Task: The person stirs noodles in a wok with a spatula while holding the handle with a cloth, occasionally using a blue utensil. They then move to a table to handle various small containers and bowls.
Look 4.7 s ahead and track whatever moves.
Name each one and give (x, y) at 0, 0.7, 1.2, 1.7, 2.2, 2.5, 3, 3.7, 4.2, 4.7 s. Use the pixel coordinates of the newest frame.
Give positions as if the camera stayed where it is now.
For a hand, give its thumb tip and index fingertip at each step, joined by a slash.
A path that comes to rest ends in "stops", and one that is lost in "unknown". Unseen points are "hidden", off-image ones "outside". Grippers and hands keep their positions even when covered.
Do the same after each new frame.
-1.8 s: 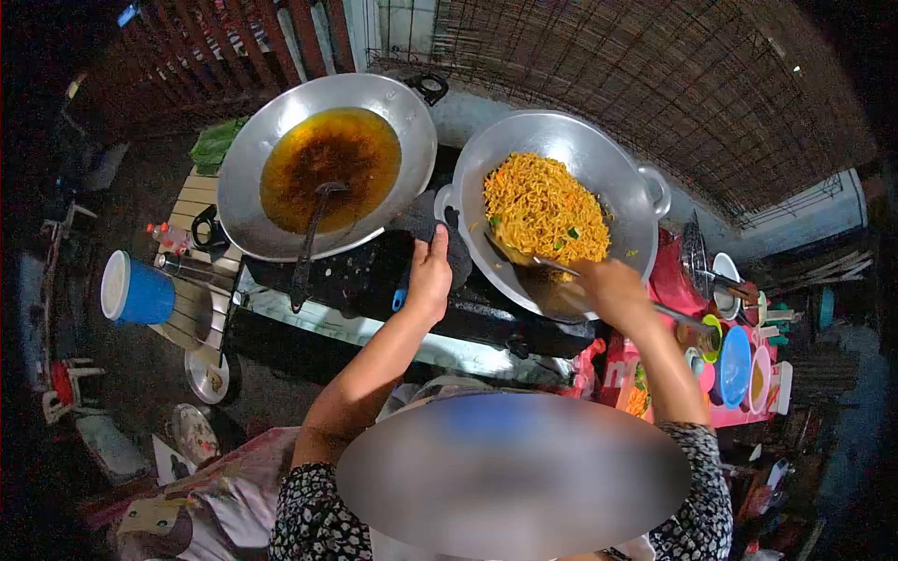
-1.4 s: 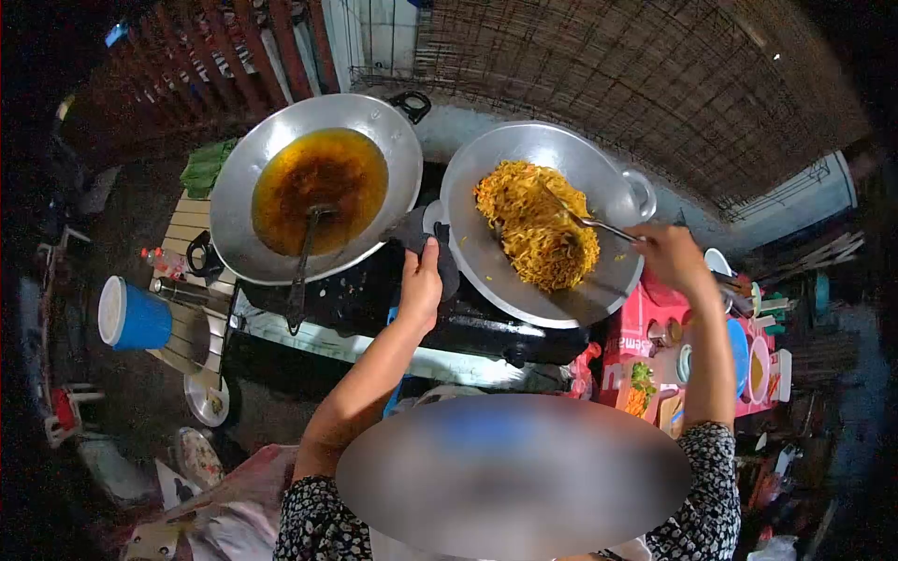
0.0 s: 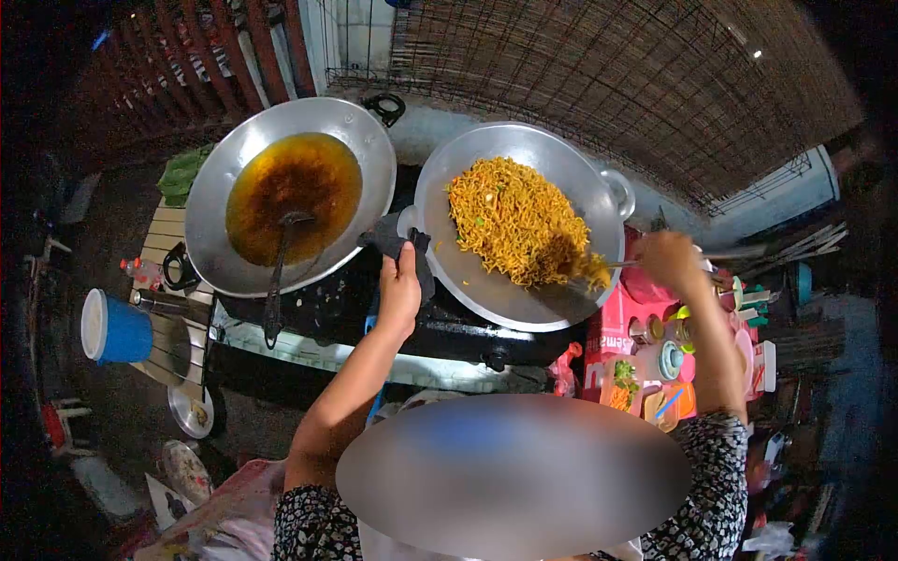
long metal spatula: (638, 262) (623, 223) (636, 210) (613, 222) (632, 177) (580, 191) (627, 182) (618, 229) (644, 194) (578, 266)
dark gray cloth: (398, 247) (399, 247) (398, 248) (400, 247) (398, 247) (398, 249) (399, 249) (402, 255) (385, 293) (381, 339)
heap of fried noodles: (516, 222) (513, 221) (506, 225) (509, 227) (504, 232) (500, 232) (512, 236) (498, 229) (512, 234) (500, 221)
left hand: (409, 243)/(403, 241) (409, 242)/(405, 237) (409, 244)/(405, 240) (410, 244)/(409, 240) (408, 247)/(406, 244) (408, 247)/(404, 244) (409, 243)/(406, 243) (410, 251)/(407, 247) (386, 286)/(383, 287) (376, 344)/(381, 330)
right hand: (646, 258)/(644, 257) (629, 228)/(626, 222) (635, 211)/(634, 208) (608, 225)/(610, 218) (644, 183)/(633, 176) (551, 196)/(550, 192) (642, 188)/(636, 180) (585, 226)/(585, 219) (651, 197)/(649, 194) (555, 258)/(555, 247)

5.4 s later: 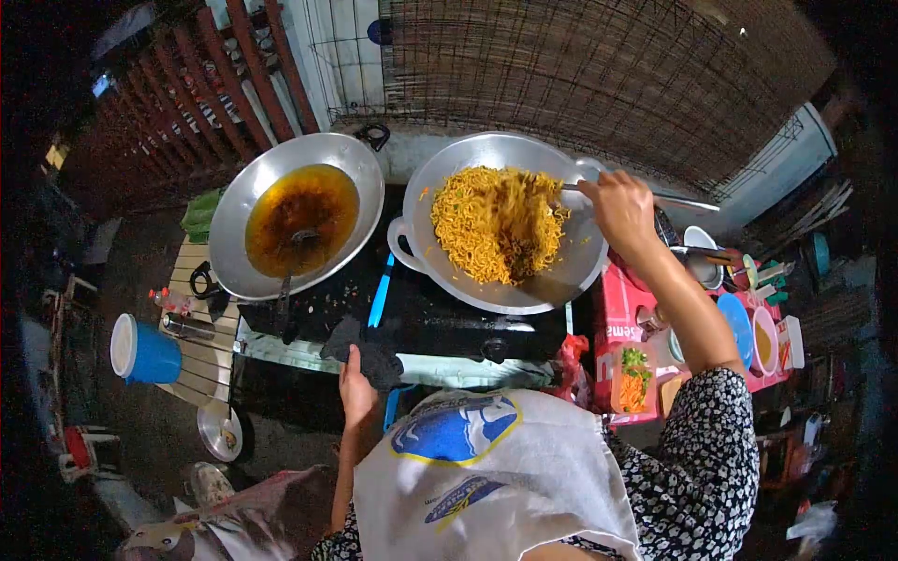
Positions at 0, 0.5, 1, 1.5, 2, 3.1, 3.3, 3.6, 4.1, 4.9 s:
long metal spatula: (596, 189) (626, 204) (569, 259) (592, 215) (594, 255) (531, 227) (546, 240) (575, 239) (568, 231) (585, 238)
dark gray cloth: (362, 349) (361, 351) (364, 346) (365, 345) (364, 350) (358, 351) (358, 351) (366, 343) (377, 340) (378, 340)
left hand: (354, 350)/(363, 342) (345, 349)/(361, 344) (353, 343)/(366, 340) (355, 342)/(364, 341) (357, 345)/(361, 346) (351, 350)/(357, 346) (350, 349)/(355, 346) (355, 339)/(367, 338) (373, 340)/(380, 334) (383, 354)/(376, 334)
right hand: (600, 194)/(585, 182) (629, 203)/(629, 201) (552, 258)/(548, 250) (594, 223)/(593, 222) (601, 253)/(595, 247) (547, 240)/(540, 233) (562, 254)/(556, 242) (589, 257)/(586, 243) (583, 240)/(583, 241) (568, 233)/(566, 226)

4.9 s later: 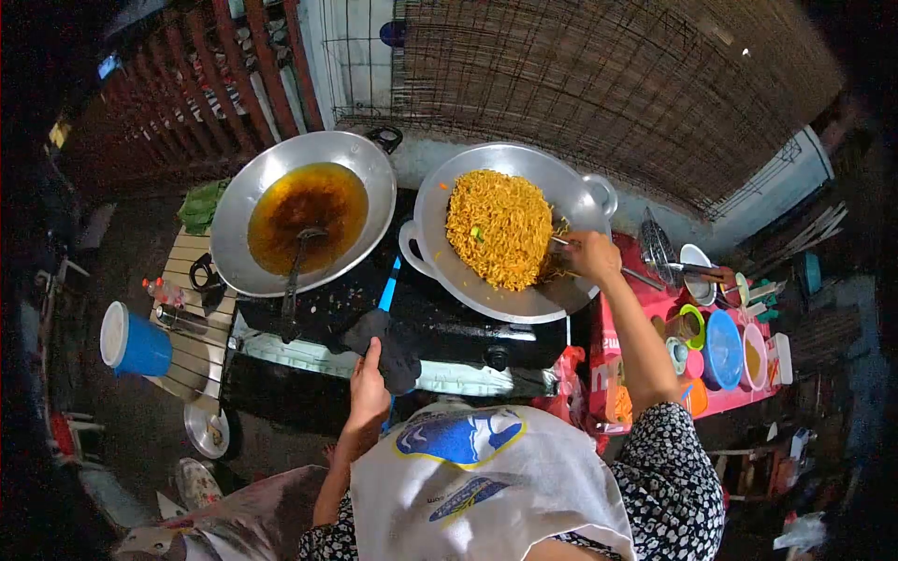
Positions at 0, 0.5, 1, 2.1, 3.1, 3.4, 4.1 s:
long metal spatula: (589, 252) (600, 210) (610, 186) (557, 197) (579, 252) (590, 220) (615, 229)
dark gray cloth: (383, 344) (381, 339) (373, 342) (381, 348) (406, 263) stops
left hand: (388, 358)/(381, 337) (375, 372)/(375, 332) (373, 341)/(379, 343) (380, 368)/(372, 336) (406, 251)/(407, 258) (407, 251)/(412, 252) (410, 247)/(403, 254)
right hand: (573, 247)/(571, 240) (604, 216)/(598, 209) (620, 187)/(617, 186) (547, 203)/(545, 199) (550, 250)/(549, 242) (587, 226)/(584, 216) (619, 228)/(622, 222)

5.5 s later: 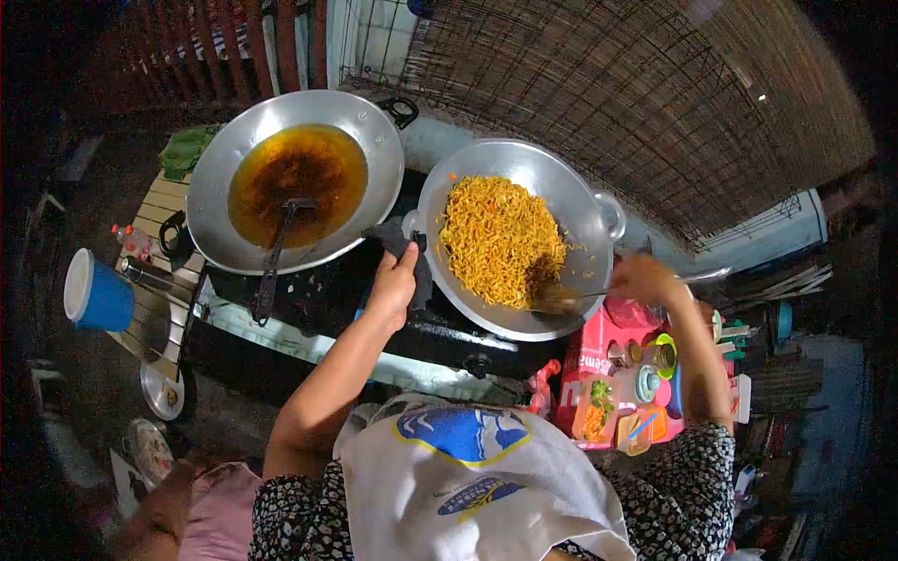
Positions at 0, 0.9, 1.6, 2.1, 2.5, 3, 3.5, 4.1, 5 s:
long metal spatula: (610, 292) (610, 241) (612, 266) (609, 255) (622, 229) (581, 229) (624, 196) (599, 200) (605, 245)
right hand: (613, 293)/(612, 286) (625, 250)/(617, 238) (586, 261)/(591, 258) (601, 258)/(602, 250) (632, 233)/(626, 224) (557, 225)/(557, 222) (632, 203)/(634, 194) (593, 206)/(591, 199) (585, 248)/(585, 241)

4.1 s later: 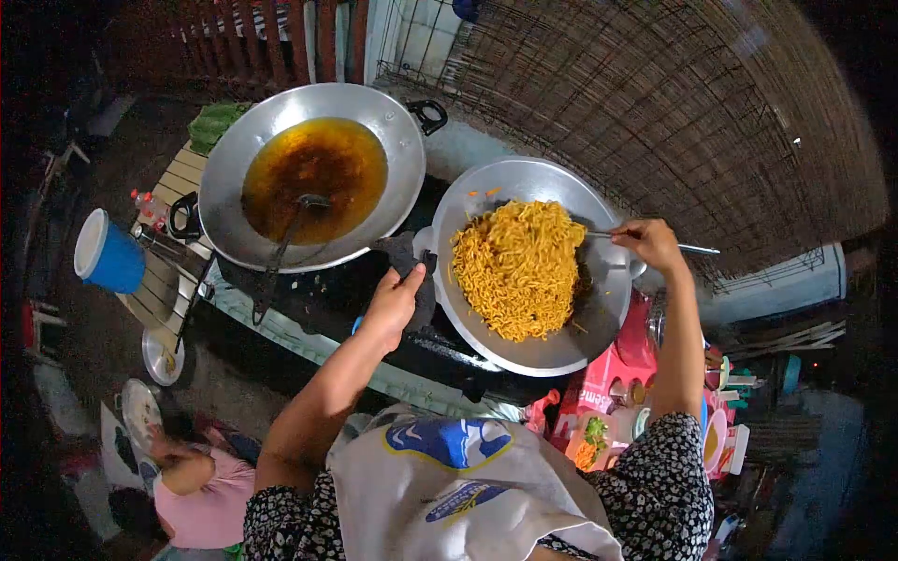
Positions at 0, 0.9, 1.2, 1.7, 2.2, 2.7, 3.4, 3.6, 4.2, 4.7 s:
long metal spatula: (624, 236) (623, 283) (633, 260) (603, 313) (615, 301) (632, 258) (661, 311) (593, 337) (616, 315) (627, 289)
dark gray cloth: (408, 268) (408, 269) (408, 270) (409, 269) (409, 269) (409, 270) (409, 271) (409, 269) (413, 271) (398, 308)
right hand: (617, 241)/(616, 234) (603, 284)/(604, 276) (640, 266)/(642, 256) (586, 314)/(590, 306) (601, 301)/(603, 293) (648, 277)/(640, 262) (659, 309)/(659, 305) (579, 336)/(580, 324) (617, 318)/(611, 303) (636, 313)/(629, 292)

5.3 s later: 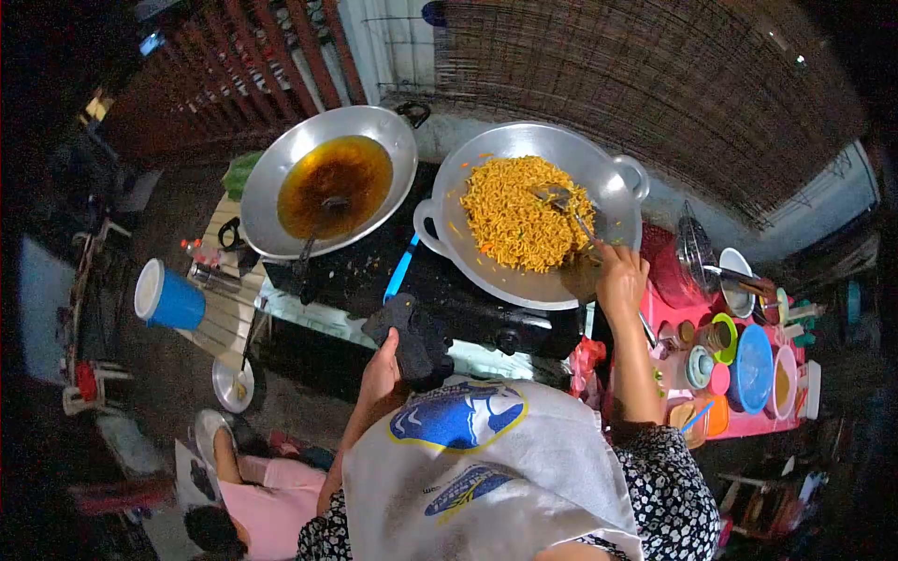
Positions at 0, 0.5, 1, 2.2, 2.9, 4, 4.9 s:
long metal spatula: (592, 238) (604, 258) (599, 250) (543, 273) (548, 284) (549, 290) (483, 309)
dark gray cloth: (407, 332) (437, 361) (397, 387) (340, 413) (328, 447) (523, 350) (463, 371)
blue silicone spatula: (401, 269) (401, 269) (401, 269) (401, 269) (405, 251) (617, 321) (555, 237)
left hand: (387, 325)/(406, 323) (449, 380)/(449, 362) (397, 393)/(402, 379) (340, 414)/(346, 404) (325, 449)/(327, 445) (547, 359)/(534, 353) (466, 371)/(470, 368)
right hand: (610, 263)/(604, 242) (461, 384)/(451, 380) (625, 293)/(643, 291) (555, 340)/(563, 302) (385, 289)/(396, 262) (613, 391)/(610, 377) (602, 291)/(597, 272)

